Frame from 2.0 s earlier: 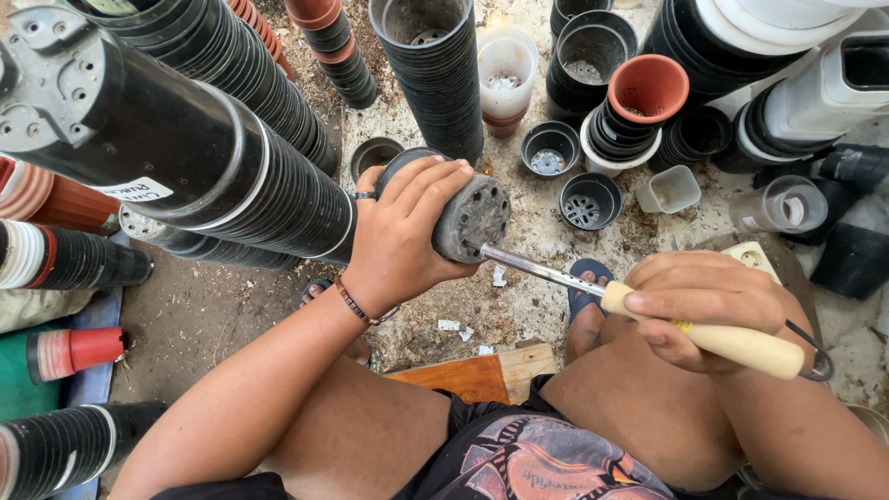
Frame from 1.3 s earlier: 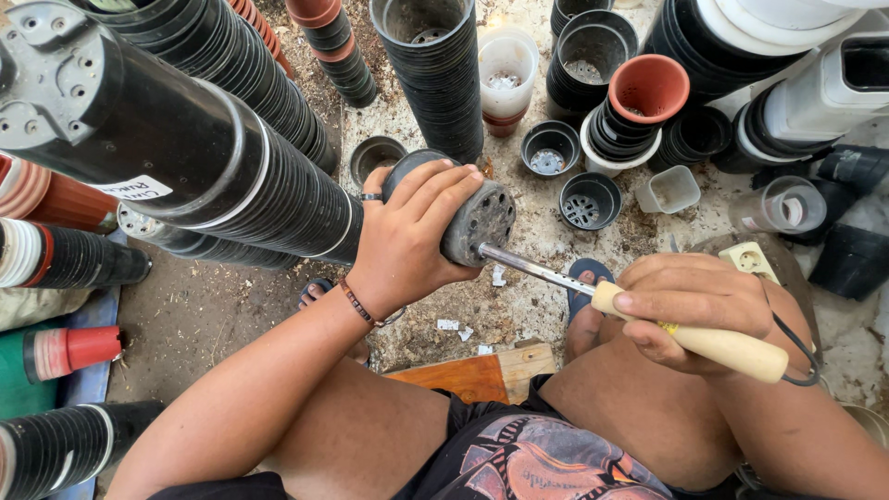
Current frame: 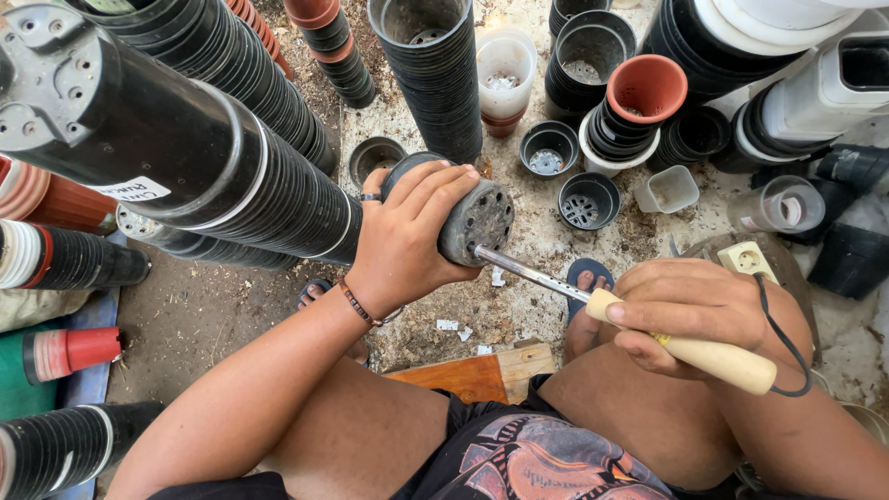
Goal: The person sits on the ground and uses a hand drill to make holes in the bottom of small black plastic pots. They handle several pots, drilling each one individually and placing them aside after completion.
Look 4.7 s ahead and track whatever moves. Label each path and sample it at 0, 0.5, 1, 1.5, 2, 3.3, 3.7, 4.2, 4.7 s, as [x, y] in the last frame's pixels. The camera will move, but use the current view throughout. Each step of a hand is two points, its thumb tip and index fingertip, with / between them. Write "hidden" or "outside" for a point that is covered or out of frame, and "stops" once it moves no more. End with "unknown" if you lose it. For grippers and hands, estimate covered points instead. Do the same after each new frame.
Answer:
small black plastic pot with drilled holes: [450, 210] [451, 210] [453, 214] [453, 215] [454, 217] [454, 216] [456, 220] [473, 212] [429, 158]
soldering iron with wooden handle: [621, 314] [647, 297] [643, 298] [634, 306] [635, 301] [650, 292] [638, 305] [777, 206] [816, 186]
left hand: [479, 267]/[473, 179] [479, 265]/[478, 182] [481, 266]/[481, 185] [478, 266]/[479, 186] [478, 270]/[482, 187] [477, 271]/[481, 190] [480, 270]/[482, 192] [479, 278]/[472, 186] [391, 141]/[393, 103]
right hand: [618, 331]/[619, 306] [655, 311]/[652, 286] [648, 316]/[646, 287] [637, 321]/[633, 295] [637, 318]/[634, 289] [660, 300]/[654, 279] [650, 323]/[643, 294] [845, 238]/[812, 220] outside/[840, 205]

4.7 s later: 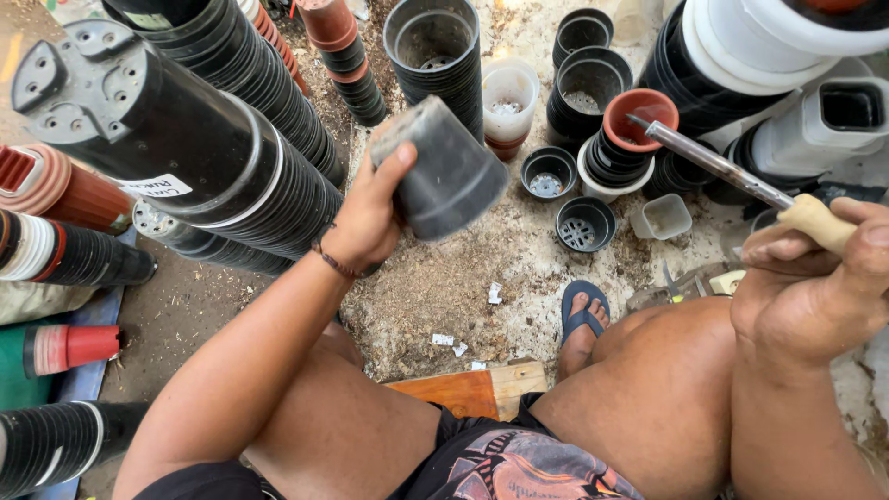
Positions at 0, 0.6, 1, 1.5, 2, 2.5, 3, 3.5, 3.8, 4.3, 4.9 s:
small black plastic pot with drilled holes: [440, 168] [425, 86] [415, 37] stops
soldering iron with wooden handle: [803, 212] [865, 223] outside outside [678, 343] [682, 327] hidden hidden hidden hidden hidden
stack of small dark grey pots: [208, 243] [208, 243] [208, 243] [208, 243] [208, 243] [208, 243] [208, 243] [123, 269] [117, 269] [84, 261] outside
left hand: [407, 149]/[411, 116] [461, 19]/outside [455, 56]/[461, 48] [457, 171]/[442, 169] [417, 248]/[424, 226] [378, 301]/[378, 295] [148, 278]/[146, 278] [186, 228]/[124, 217] [178, 238]/[115, 230] [116, 226]/[45, 227] outside
right hand: [870, 253]/[825, 232] outside/[884, 240] outside outside [702, 353]/[674, 344] [711, 331]/[672, 323] [679, 275]/[652, 283] [636, 245]/[628, 258] [636, 225]/[636, 235] [644, 225]/[646, 230] [451, 263]/[455, 250]

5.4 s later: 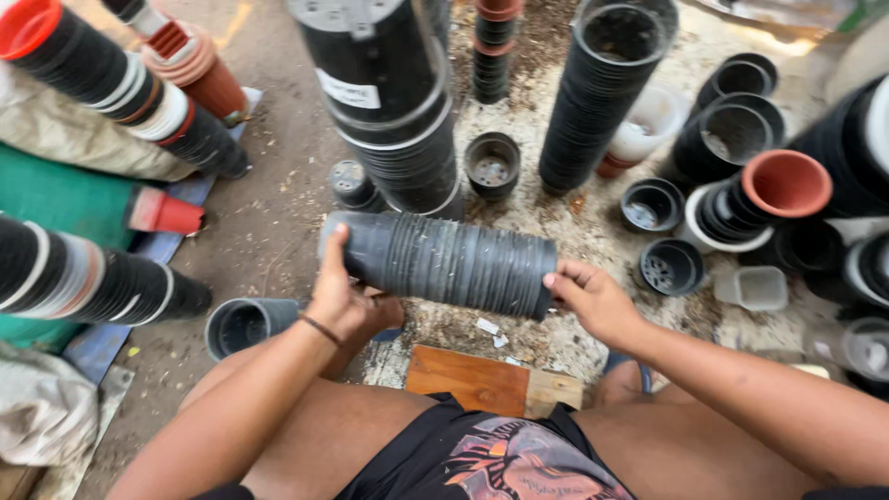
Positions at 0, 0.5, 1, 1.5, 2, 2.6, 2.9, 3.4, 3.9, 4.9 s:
stack of small dark grey pots: [442, 261] [523, 289] [531, 287] [510, 267] [501, 265] stops
small black pot with slotted base: hidden [553, 280] [542, 278] [534, 221] [588, 223] [586, 246] [583, 241] [598, 239] [617, 245] [606, 246]
left hand: [341, 229]/[370, 248] [491, 284]/[525, 286] [522, 322]/[509, 249] [528, 300]/[484, 231] [506, 306]/[474, 221] [486, 307]/[457, 220] [510, 279]/[483, 211] [594, 255]/[588, 238] [598, 254]/[590, 254] [622, 264]/[619, 206]
right hand: [548, 278]/[536, 282] [543, 320]/[548, 312] [533, 322]/[534, 311] [549, 234]/[553, 230] [632, 206]/[617, 205] [615, 246]/[605, 235] [621, 233]/[609, 228] [630, 219]/[613, 218] [664, 227]/[646, 233] [632, 223]/[610, 225]

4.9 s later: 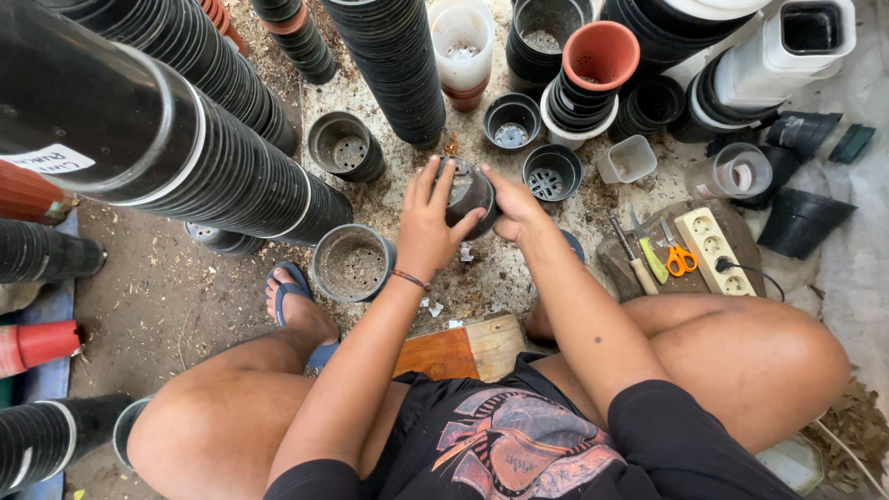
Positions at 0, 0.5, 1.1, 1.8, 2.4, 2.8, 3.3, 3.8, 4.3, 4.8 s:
small black pot with slotted base: [467, 200] [420, 203] [422, 222] [432, 194] [421, 195] [455, 198] [460, 206] [458, 209] [434, 193] [424, 208]
left hand: [480, 214]/[451, 161] [404, 162]/[405, 161] [411, 174]/[408, 177] [410, 198]/[411, 156] [415, 222]/[403, 173] [454, 242]/[433, 183] [450, 229]/[426, 187] [418, 199]/[427, 189] [400, 180]/[401, 167] [421, 182]/[384, 165]
right hand: [485, 165]/[468, 175] [407, 261]/[405, 219] [409, 270]/[403, 233] [434, 233]/[416, 201] [437, 241]/[428, 224] [473, 178]/[451, 192] [465, 184]/[447, 200] [462, 185]/[443, 204] [437, 225]/[422, 202] [427, 259]/[422, 233]

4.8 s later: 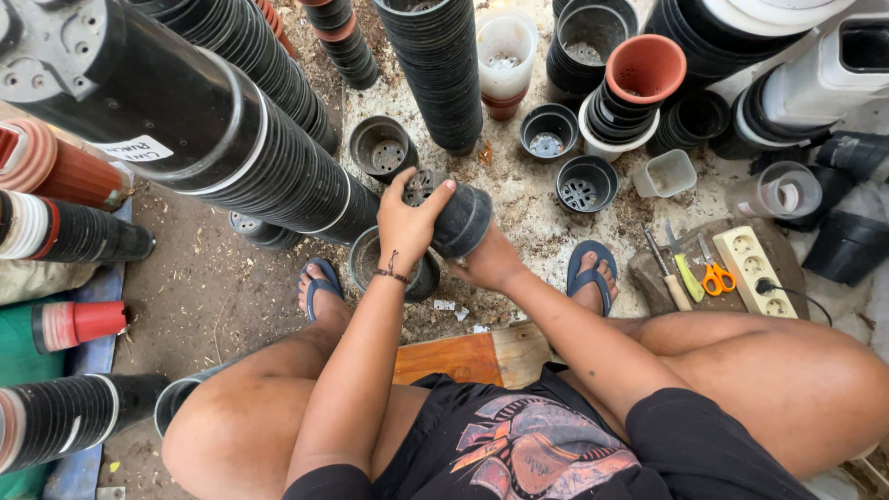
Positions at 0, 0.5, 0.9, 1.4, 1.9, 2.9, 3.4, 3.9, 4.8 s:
small black pot with slotted base: [451, 214] [463, 213] [510, 189] [587, 179] [578, 189] stops
small grey pot with dirty base: [385, 262] [385, 262] [385, 262] [385, 262] [368, 278] [417, 206] [457, 199] [468, 217] [428, 206]
left hand: [451, 187]/[415, 170] [473, 202]/[447, 164] [463, 188]/[453, 159] [367, 236]/[355, 203] [403, 314]/[356, 244] [398, 309]/[346, 244] [380, 276]/[348, 235] [376, 255]/[353, 221] [437, 190]/[405, 162]
right hand: [452, 264]/[448, 238] [491, 184]/[481, 169] [517, 178]/[521, 152] [565, 200]/[574, 183] [399, 298]/[397, 285] [454, 166]/[455, 176] [497, 192]/[483, 193] [497, 199]/[482, 200] [476, 191]/[458, 196]

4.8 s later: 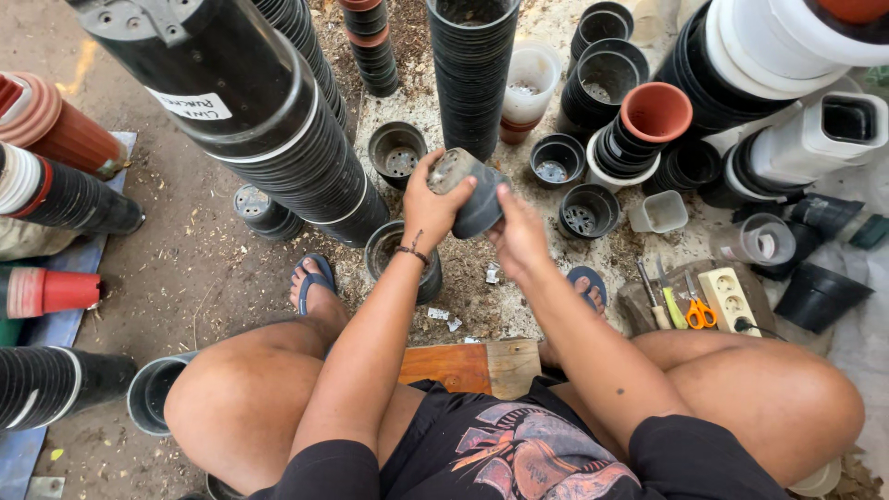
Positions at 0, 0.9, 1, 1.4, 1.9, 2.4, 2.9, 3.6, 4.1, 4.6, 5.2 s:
small grey pot with dirty base: [469, 192] [476, 199] [480, 200] [497, 212] [507, 202] [510, 201] [515, 209] [510, 199] [492, 197] [505, 194] [531, 183]
left hand: [473, 182]/[443, 152] [465, 162]/[469, 163] [469, 166]/[472, 162] [493, 187]/[490, 163] [492, 174]/[497, 149] [492, 166]/[495, 155] [516, 205]/[516, 185] [517, 202]/[493, 148] [485, 172]/[455, 157] [494, 183]/[485, 155] [498, 181]/[489, 154]
right hand: [506, 190]/[486, 193] [484, 245]/[481, 231] [491, 236]/[484, 223] [475, 253]/[468, 235] [495, 211]/[484, 196] [502, 212]/[490, 196] [524, 193]/[504, 190] [538, 190]/[508, 183] [484, 241]/[488, 213] [501, 216]/[496, 207] [535, 201]/[527, 192]

